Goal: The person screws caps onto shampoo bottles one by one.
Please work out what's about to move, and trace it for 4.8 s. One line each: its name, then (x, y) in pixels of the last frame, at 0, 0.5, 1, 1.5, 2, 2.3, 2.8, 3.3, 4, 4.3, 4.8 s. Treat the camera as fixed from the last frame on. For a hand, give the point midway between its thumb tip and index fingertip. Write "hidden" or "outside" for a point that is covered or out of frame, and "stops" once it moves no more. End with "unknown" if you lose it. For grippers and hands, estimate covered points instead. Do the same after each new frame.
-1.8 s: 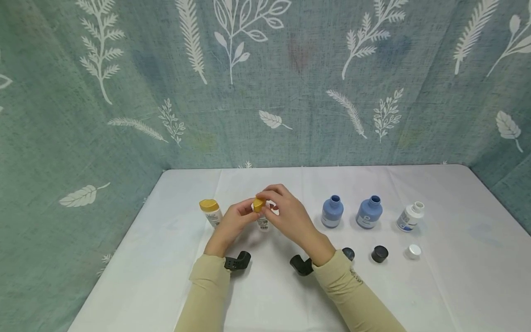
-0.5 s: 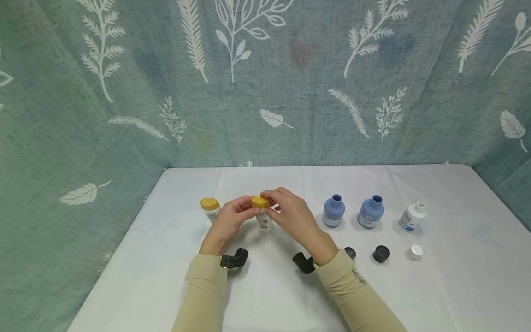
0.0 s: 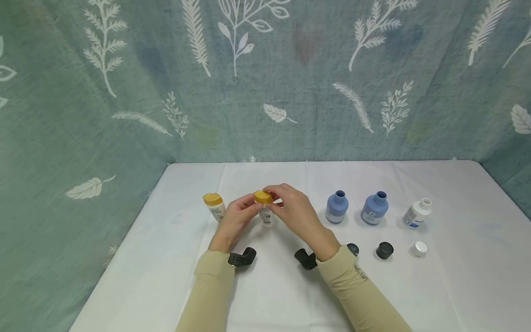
small white cap: hidden hidden hidden hidden hidden (325, 255) (325, 255) (325, 255) (324, 253) (321, 248) (314, 209)
left hand: (254, 200) (250, 201) (250, 202) (246, 187) (251, 177) (256, 171) (294, 168) (297, 177) (295, 191) (297, 197) (299, 198)
right hand: (255, 199) (251, 200) (251, 199) (251, 192) (263, 181) (275, 177) (305, 193) (313, 218) (314, 258) (310, 247) (302, 206)

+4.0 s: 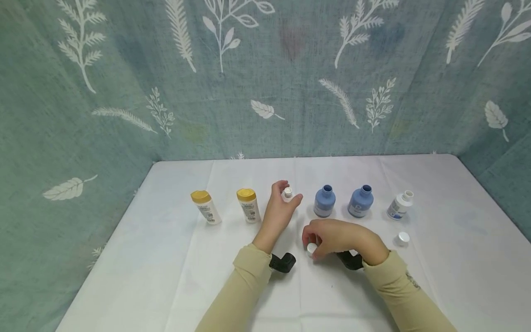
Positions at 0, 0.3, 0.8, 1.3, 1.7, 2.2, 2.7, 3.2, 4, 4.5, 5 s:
small white cap: (312, 248) (309, 243) (301, 205) (297, 185) (294, 187) (291, 188) stops
right hand: (302, 253) (299, 242) (290, 203) (285, 183) (283, 184) (282, 185) (279, 187) stops

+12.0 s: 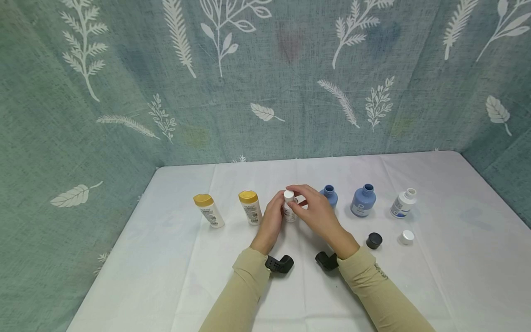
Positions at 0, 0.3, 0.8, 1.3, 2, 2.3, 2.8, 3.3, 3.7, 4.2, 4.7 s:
left hand: (278, 193) (279, 193) (279, 194) (278, 195) (276, 188) (275, 185) (278, 179) (289, 173) (299, 169) (320, 174) (323, 185)
right hand: (278, 195) (277, 195) (277, 197) (278, 198) (277, 190) (282, 184) (294, 176) (303, 172) (325, 170) (342, 197) (332, 214)

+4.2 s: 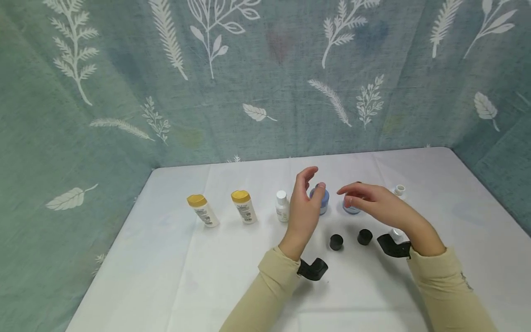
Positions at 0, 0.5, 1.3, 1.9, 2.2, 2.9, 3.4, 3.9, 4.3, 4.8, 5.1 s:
black round cap: (336, 242) (336, 242) (333, 242) (337, 210) (334, 200) (329, 177) (322, 183) stops
left hand: (309, 174) (313, 184) (308, 190) stops
right hand: (331, 196) (322, 212) (318, 248) (323, 213) (322, 201) (319, 175) (310, 181) (307, 186) stops

